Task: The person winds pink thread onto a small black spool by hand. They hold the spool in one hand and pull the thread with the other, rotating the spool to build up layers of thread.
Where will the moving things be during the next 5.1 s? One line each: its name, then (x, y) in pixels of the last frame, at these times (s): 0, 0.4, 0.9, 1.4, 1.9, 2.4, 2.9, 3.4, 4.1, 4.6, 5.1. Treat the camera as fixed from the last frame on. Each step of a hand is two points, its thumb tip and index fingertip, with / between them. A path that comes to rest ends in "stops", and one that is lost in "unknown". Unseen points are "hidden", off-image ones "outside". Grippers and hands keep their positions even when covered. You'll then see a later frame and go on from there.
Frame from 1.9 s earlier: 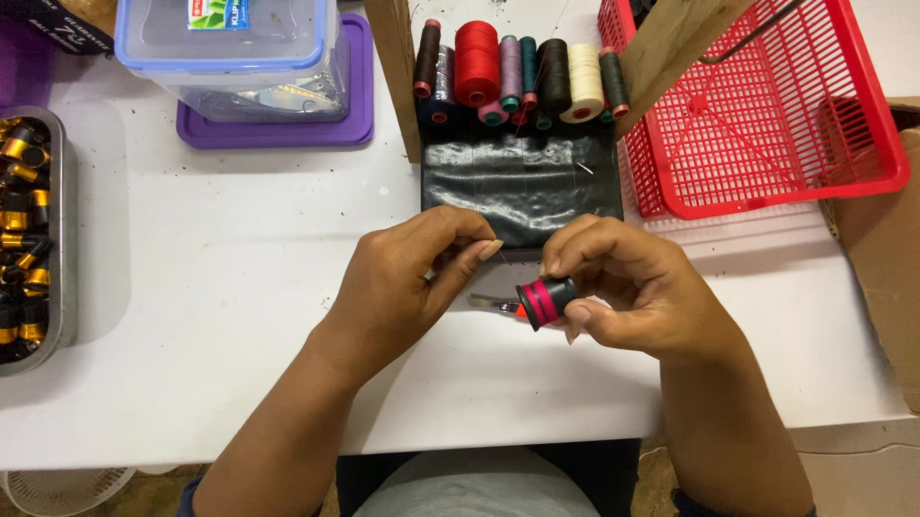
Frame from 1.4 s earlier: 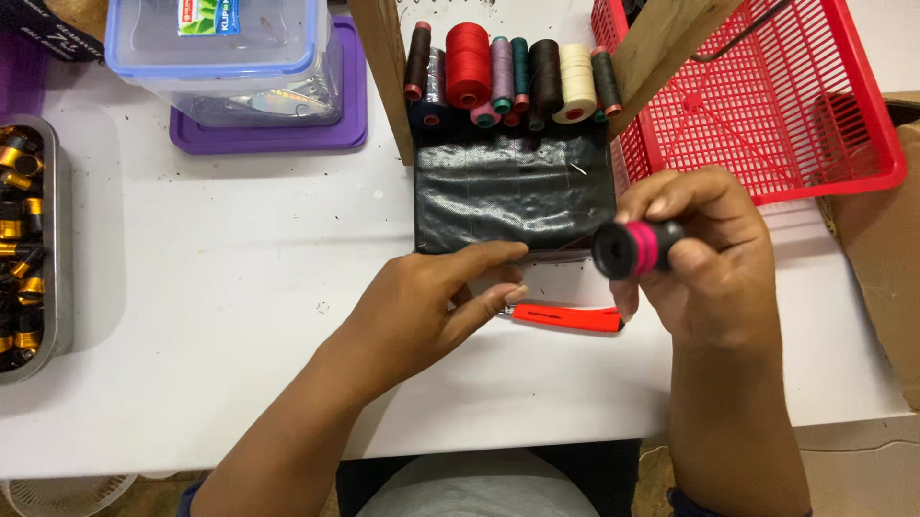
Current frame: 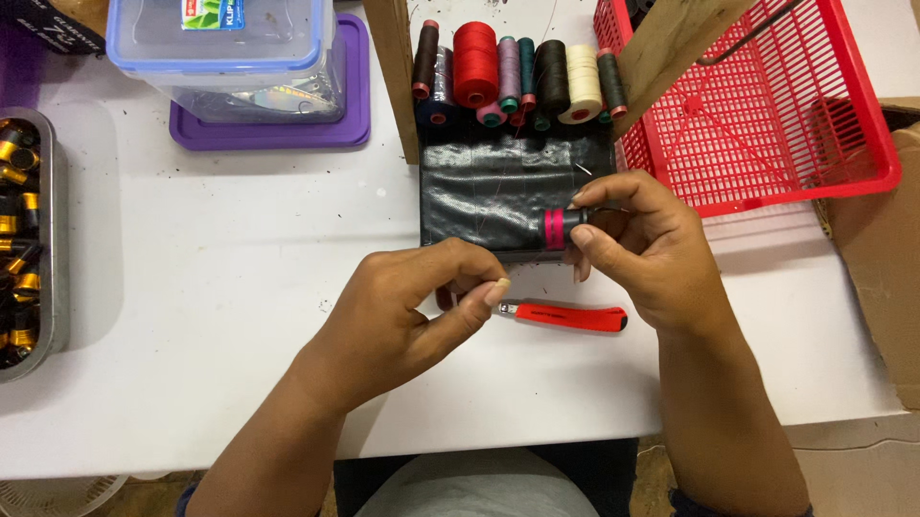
small black spool with pink thread: (562, 228) (549, 254) (552, 284) (607, 282) (607, 203) (559, 226) (536, 259) (538, 289) (573, 239) (558, 247) (544, 278)
left hand: (498, 294)/(500, 295) (471, 258)/(473, 263) (472, 243)/(474, 243) (499, 260)/(494, 262) (530, 319)/(539, 291) (513, 296)/(510, 297) (488, 259)/(487, 261) (492, 254)/(491, 250) (527, 286)/(535, 245) (514, 267)/(512, 279) (492, 244)/(485, 263)
right hand: (575, 233)/(584, 206) (564, 258)/(560, 231) (578, 288)/(567, 259) (647, 289)/(634, 253) (635, 204)/(640, 183) (574, 228)/(580, 205) (550, 262)/(552, 236) (562, 304)/(555, 266) (592, 251)/(602, 223) (577, 256)/(577, 228) (562, 283)/(558, 259)

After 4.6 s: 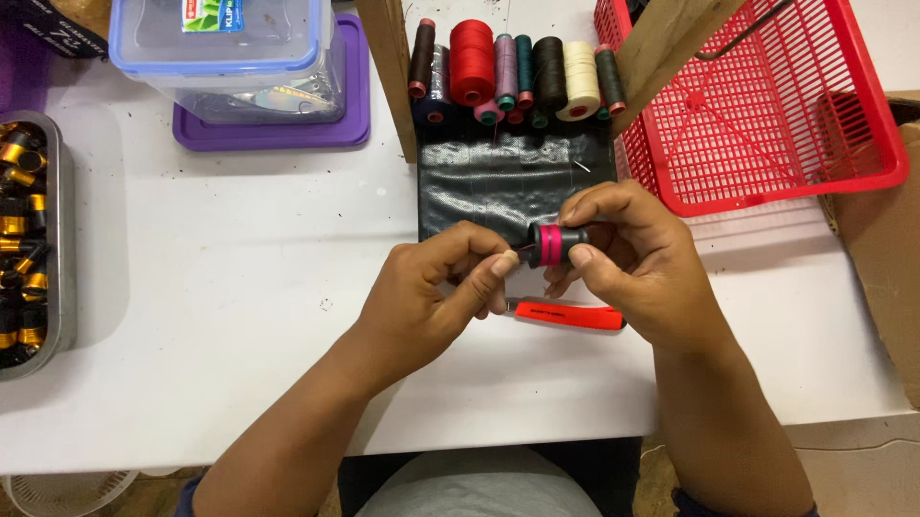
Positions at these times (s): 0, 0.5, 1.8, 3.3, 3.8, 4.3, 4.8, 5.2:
small black spool with pink thread: (555, 244) (540, 276) (627, 240) (614, 187) (526, 278) (541, 298) (589, 245) (592, 236)
left hand: (509, 264)/(508, 276) (487, 242)/(481, 260) (518, 279)/(530, 226) (528, 306)/(533, 298) (479, 257)/(485, 253) (479, 238)/(478, 244) (518, 276)/(532, 248) (518, 281)/(533, 238)
right hand: (574, 253)/(574, 225) (558, 280)/(554, 256) (672, 231)/(645, 210) (652, 183)/(643, 171) (543, 279)/(541, 258) (561, 308)/(554, 278) (623, 249)/(615, 216) (627, 225)/(614, 208)

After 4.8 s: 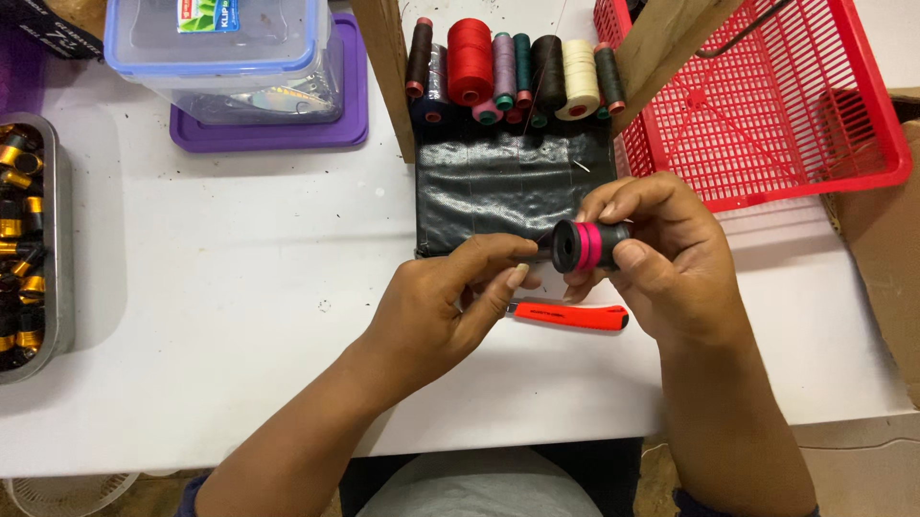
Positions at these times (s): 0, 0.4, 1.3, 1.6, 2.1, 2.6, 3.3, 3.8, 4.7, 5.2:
small black spool with pink thread: (588, 246) (591, 237) (568, 232) (554, 240) (541, 254) (538, 253) (539, 240) (542, 239) (530, 256) (530, 256)
right hand: (622, 250)/(615, 217) (627, 226)/(613, 208) (597, 244)/(600, 212) (566, 262)/(583, 217) (549, 274)/(549, 232) (551, 271)/(546, 239) (557, 263)/(551, 218) (547, 270)/(567, 227) (542, 272)/(533, 252) (532, 281)/(531, 251)

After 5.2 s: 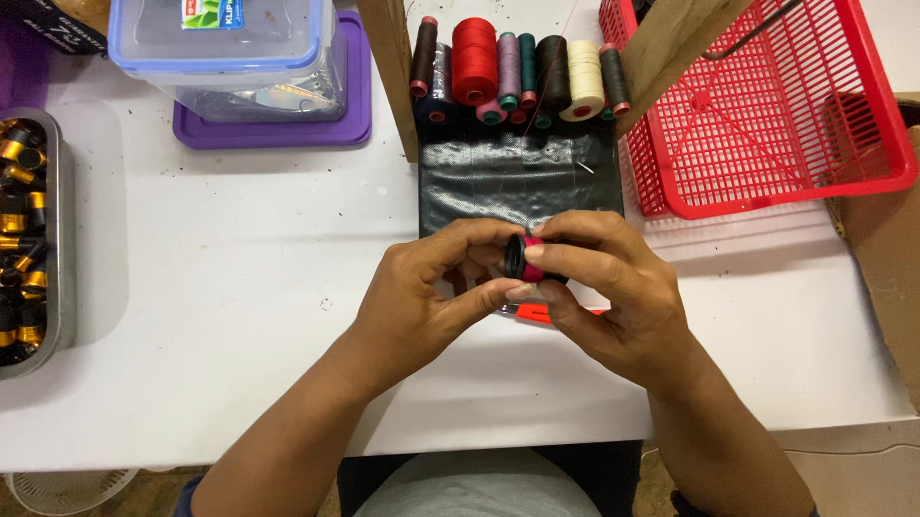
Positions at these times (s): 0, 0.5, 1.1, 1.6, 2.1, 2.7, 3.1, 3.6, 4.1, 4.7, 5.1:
left hand: (524, 289)/(521, 239) (525, 291)/(528, 237) (526, 297)/(528, 239) (529, 310)/(529, 237) (532, 301)/(534, 239) (525, 294)/(531, 233) (527, 294)/(532, 232) (527, 302)/(532, 229) (520, 299)/(537, 227) stops
right hand: (535, 283)/(535, 254) (537, 288)/(547, 256) (539, 294)/(555, 243) (543, 299)/(565, 246) (545, 290)/(581, 245) (535, 272)/(540, 252) (526, 295)/(558, 244) (528, 281)/(541, 250) (530, 284)/(546, 260) (530, 283)/(538, 259) (529, 284)/(532, 256)

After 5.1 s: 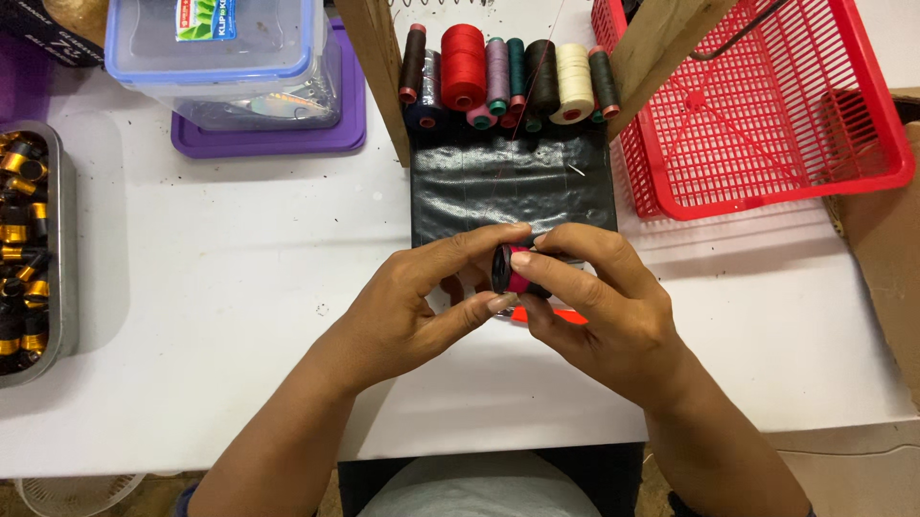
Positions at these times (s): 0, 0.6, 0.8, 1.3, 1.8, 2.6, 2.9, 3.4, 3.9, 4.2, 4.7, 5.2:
small black spool with pink thread: (520, 269) (519, 272) (521, 272) (516, 268) (519, 265) (523, 267) (522, 268) (580, 223) (584, 204) (570, 208) (518, 269) (516, 307)
left hand: (505, 300)/(524, 229) (507, 303)/(523, 230) (506, 302)/(525, 233) (509, 309)/(513, 220) (497, 294)/(513, 225) (495, 293)/(515, 227) (499, 294)/(518, 229) (503, 293)/(517, 249) (504, 287)/(514, 284) (502, 297)/(511, 292) (467, 275)/(474, 277) (462, 253)/(465, 260)
right hand: (519, 286)/(520, 259) (521, 291)/(527, 256) (522, 292)/(546, 238) (517, 286)/(516, 259) (527, 280)/(521, 258) (528, 288)/(548, 247) (521, 290)/(537, 247) (593, 249)/(605, 202) (608, 222)/(608, 190) (588, 220)/(591, 194) (533, 279)/(526, 248) (530, 321)/(519, 286)

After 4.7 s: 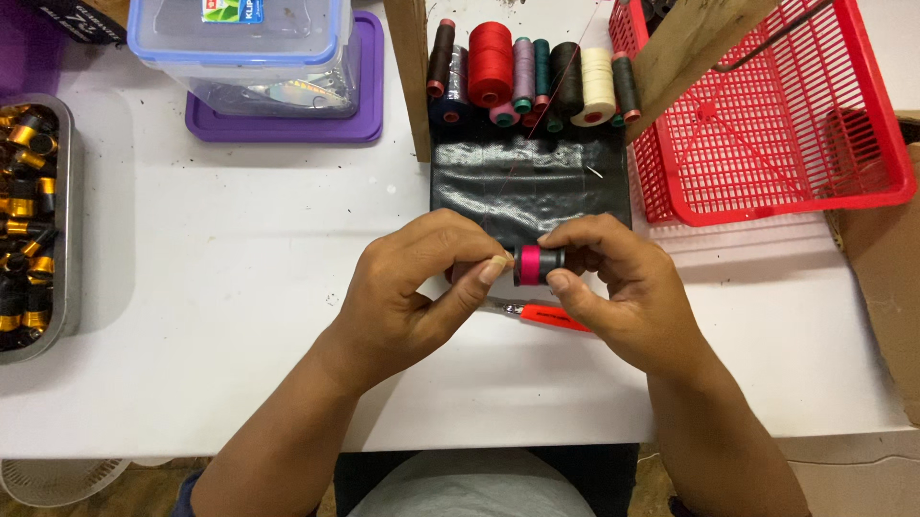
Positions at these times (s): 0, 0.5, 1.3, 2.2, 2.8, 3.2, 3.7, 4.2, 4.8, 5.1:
small black spool with pink thread: (538, 266) (537, 302) (661, 205) (543, 260) (539, 295) (549, 307) (635, 268) (622, 205) (545, 264) (541, 288)
left hand: (499, 266)/(503, 270) (493, 245)/(494, 253) (522, 309)/(545, 270) (504, 281)/(505, 287) (489, 245)/(490, 252) (497, 248)/(498, 251) (520, 284)/(528, 250) (535, 322)/(544, 312) (509, 285)/(506, 290) (497, 260)/(498, 269)
right hand: (553, 276)/(546, 246) (551, 317)/(540, 282) (709, 204)/(683, 188) (558, 273)/(556, 243) (556, 312)/(545, 278) (568, 324)/(553, 282) (674, 271)/(650, 239) (656, 211)/(645, 194) (559, 281)/(557, 245) (556, 302)/(548, 272)

